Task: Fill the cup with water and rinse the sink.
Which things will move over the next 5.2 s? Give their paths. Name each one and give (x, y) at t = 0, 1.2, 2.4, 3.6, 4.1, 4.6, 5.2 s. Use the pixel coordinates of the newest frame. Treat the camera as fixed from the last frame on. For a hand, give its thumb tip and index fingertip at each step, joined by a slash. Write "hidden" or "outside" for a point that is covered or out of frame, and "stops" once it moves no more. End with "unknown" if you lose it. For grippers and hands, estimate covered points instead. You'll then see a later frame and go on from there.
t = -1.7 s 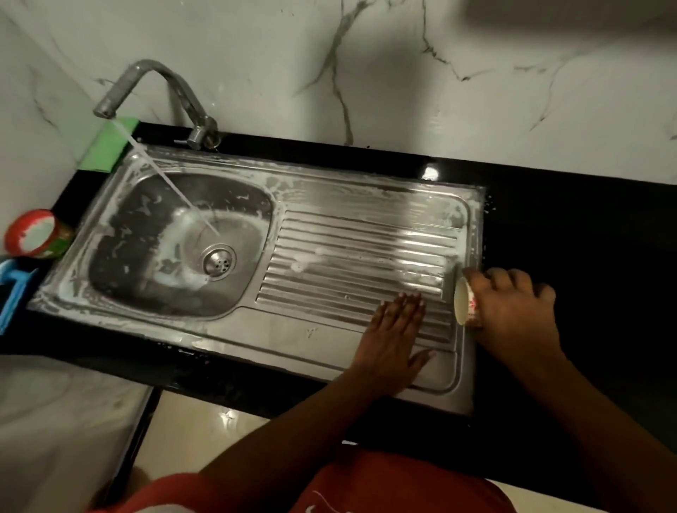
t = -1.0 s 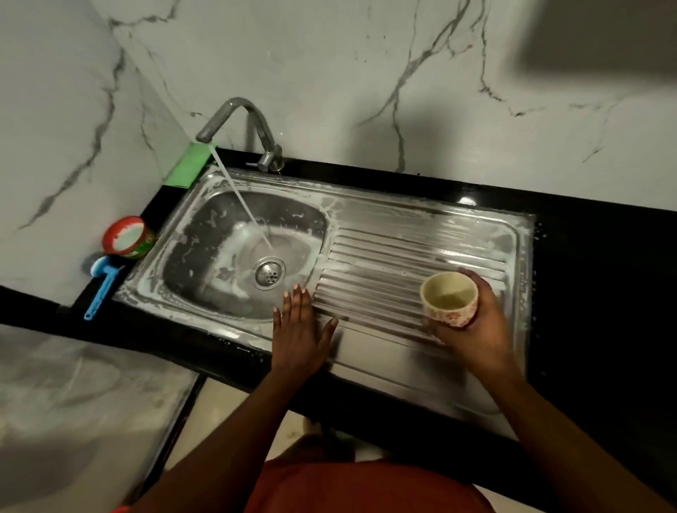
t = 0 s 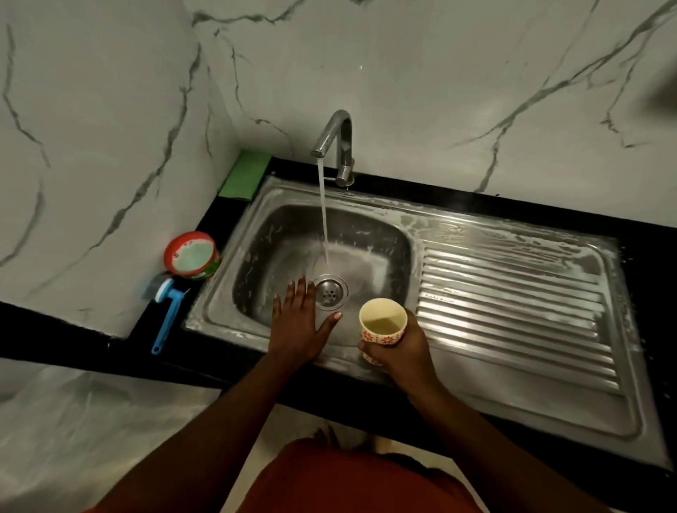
cream cup with red flower pattern: (382, 329) (318, 200) stops
left hand: (337, 313)/(308, 280) (297, 263)/(287, 224) (296, 270)/(285, 227) (285, 280)/(281, 243) (286, 285)/(283, 258) stops
right hand: (360, 347)/(385, 312) (298, 215)/(327, 190) (300, 215)/(333, 192) (295, 218)/(328, 193) (296, 218)/(327, 194) (294, 215)/(325, 191) (296, 212)/(328, 189)

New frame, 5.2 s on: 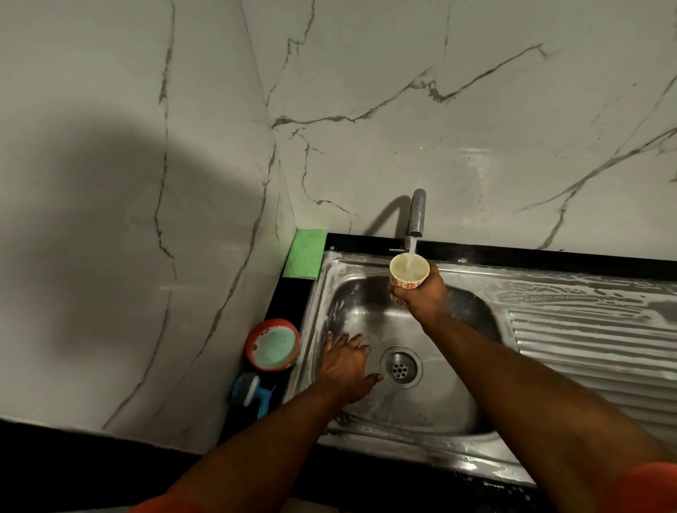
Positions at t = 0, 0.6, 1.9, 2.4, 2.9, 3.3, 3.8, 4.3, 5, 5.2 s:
cream cup with red flower pattern: (408, 275) (410, 269) outside outside outside outside outside outside outside outside
left hand: (381, 372)/(366, 341) (385, 373)/(370, 342) (575, 408)/(535, 369) (641, 410)/(606, 363) outside outside outside outside outside outside
right hand: (389, 291)/(414, 264) (390, 287)/(418, 256) (675, 457)/outside outside outside outside outside outside outside outside

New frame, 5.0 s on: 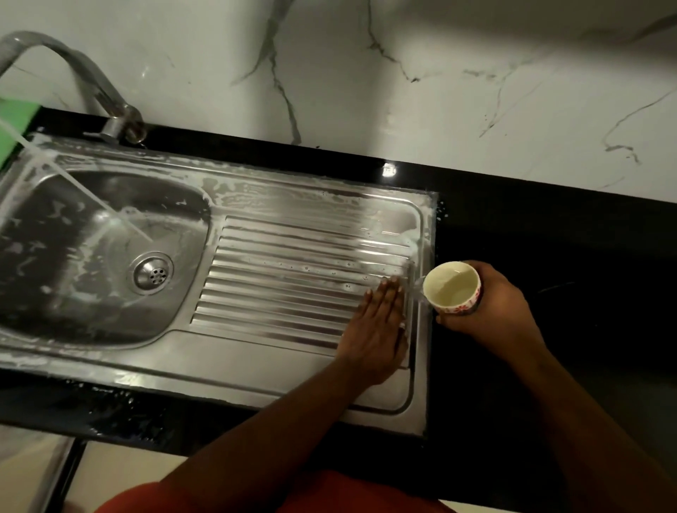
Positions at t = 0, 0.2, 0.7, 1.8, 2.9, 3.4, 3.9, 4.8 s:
cream cup with red flower pattern: (453, 289) (464, 283) (438, 283) (378, 283) (401, 267) (437, 236) (431, 219) (308, 221)
left hand: (403, 328)/(398, 288) (403, 321)/(394, 280) (364, 291)/(340, 253) (239, 277)/(205, 250) (353, 299)/(347, 256) (367, 271)/(350, 231) (368, 262)/(346, 227) (218, 254)/(184, 233)
right hand: (436, 321)/(454, 270) (438, 307)/(469, 263) (424, 314)/(441, 266) (364, 311)/(384, 264) (388, 286)/(417, 242) (409, 259)/(445, 221) (417, 244)/(447, 199) (309, 248)/(314, 189)

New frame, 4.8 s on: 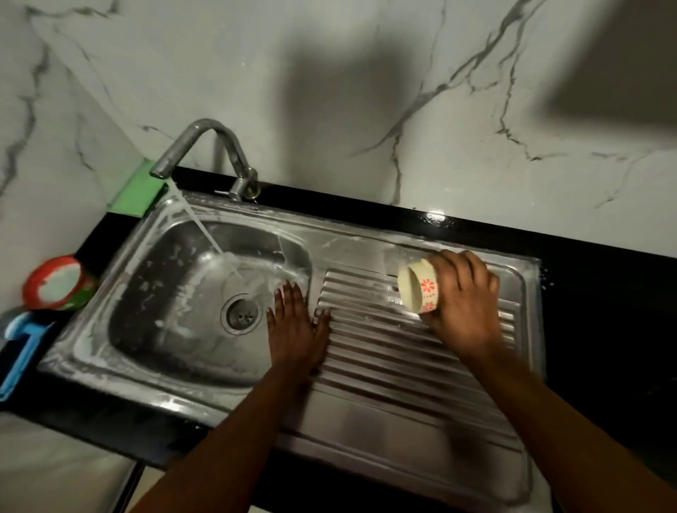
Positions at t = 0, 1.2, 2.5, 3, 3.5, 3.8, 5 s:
cream cup with red flower pattern: (423, 287) (260, 337) (187, 217) (177, 215) stops
left hand: (324, 308)/(292, 284) (210, 328)/(182, 290) (171, 271)/(161, 231) (167, 272)/(157, 234) (162, 273)/(152, 235) (161, 280)/(150, 239) (159, 286)/(147, 245)
right hand: (420, 312)/(433, 257) (234, 362)/(272, 316) (160, 234)/(204, 206) (150, 233)/(195, 203) (154, 238)/(199, 209) (150, 237)/(195, 206) (147, 236)/(195, 207)

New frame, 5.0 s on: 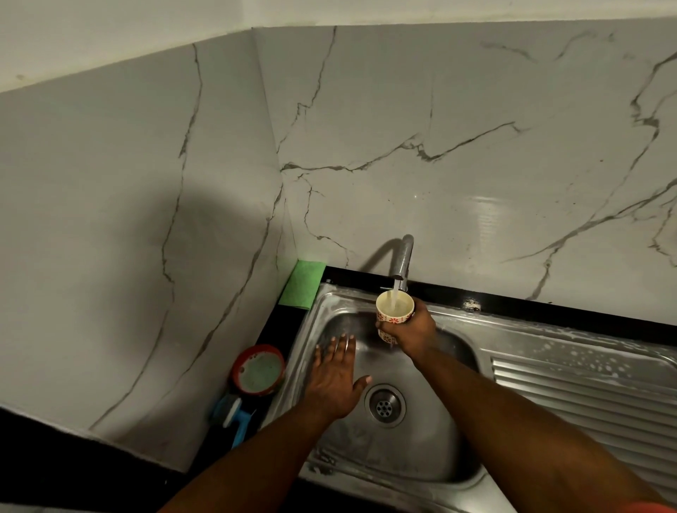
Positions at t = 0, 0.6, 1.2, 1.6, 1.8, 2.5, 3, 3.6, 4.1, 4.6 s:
cream cup with red flower pattern: (394, 312) (392, 310) (393, 307) (392, 306) (393, 308) (457, 430) (638, 503) outside outside outside
left hand: (368, 373)/(349, 334) (366, 374)/(347, 337) (362, 376)/(343, 339) (361, 379)/(342, 341) (361, 384)/(341, 346) (409, 419)/(392, 375) (567, 467)/(536, 406) (633, 468)/(601, 408) outside outside
right hand: (375, 326)/(403, 302) (374, 325)/(402, 299) (375, 322)/(403, 297) (374, 322)/(403, 296) (375, 326)/(403, 298) (436, 454)/(461, 412) outside/(638, 475) outside outside outside

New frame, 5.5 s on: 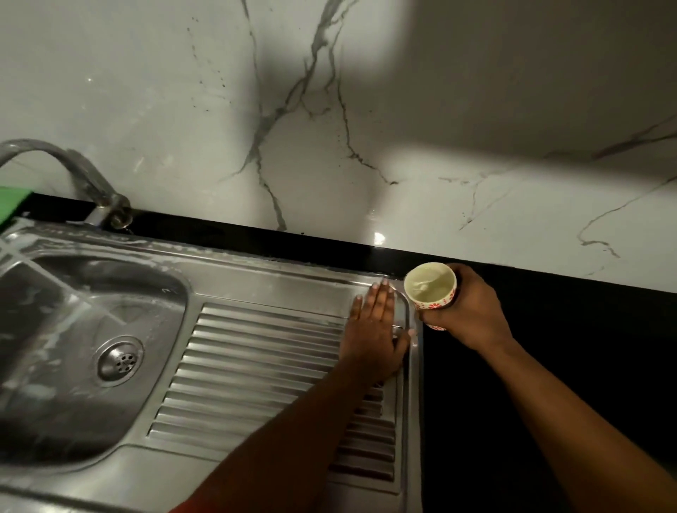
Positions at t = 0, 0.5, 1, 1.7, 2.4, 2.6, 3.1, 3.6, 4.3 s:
cream cup with red flower pattern: (431, 291) (404, 291) (381, 283) (426, 289) (370, 283) (341, 278) (322, 281) (272, 258) (291, 251)
left hand: (408, 327)/(388, 289) (379, 326)/(361, 285) (367, 326)/(347, 283) (369, 336)/(369, 292) (297, 317)/(272, 276) (309, 328)/(296, 282) (251, 300)/(216, 269) (251, 289)/(213, 259) (251, 290)/(215, 257)
right hand: (417, 317)/(437, 274) (389, 316)/(412, 274) (373, 314)/(395, 270) (413, 316)/(430, 279) (351, 310)/(378, 270) (333, 304)/(358, 264) (301, 304)/(330, 268) (269, 283)/(289, 236) (288, 269)/(305, 229)

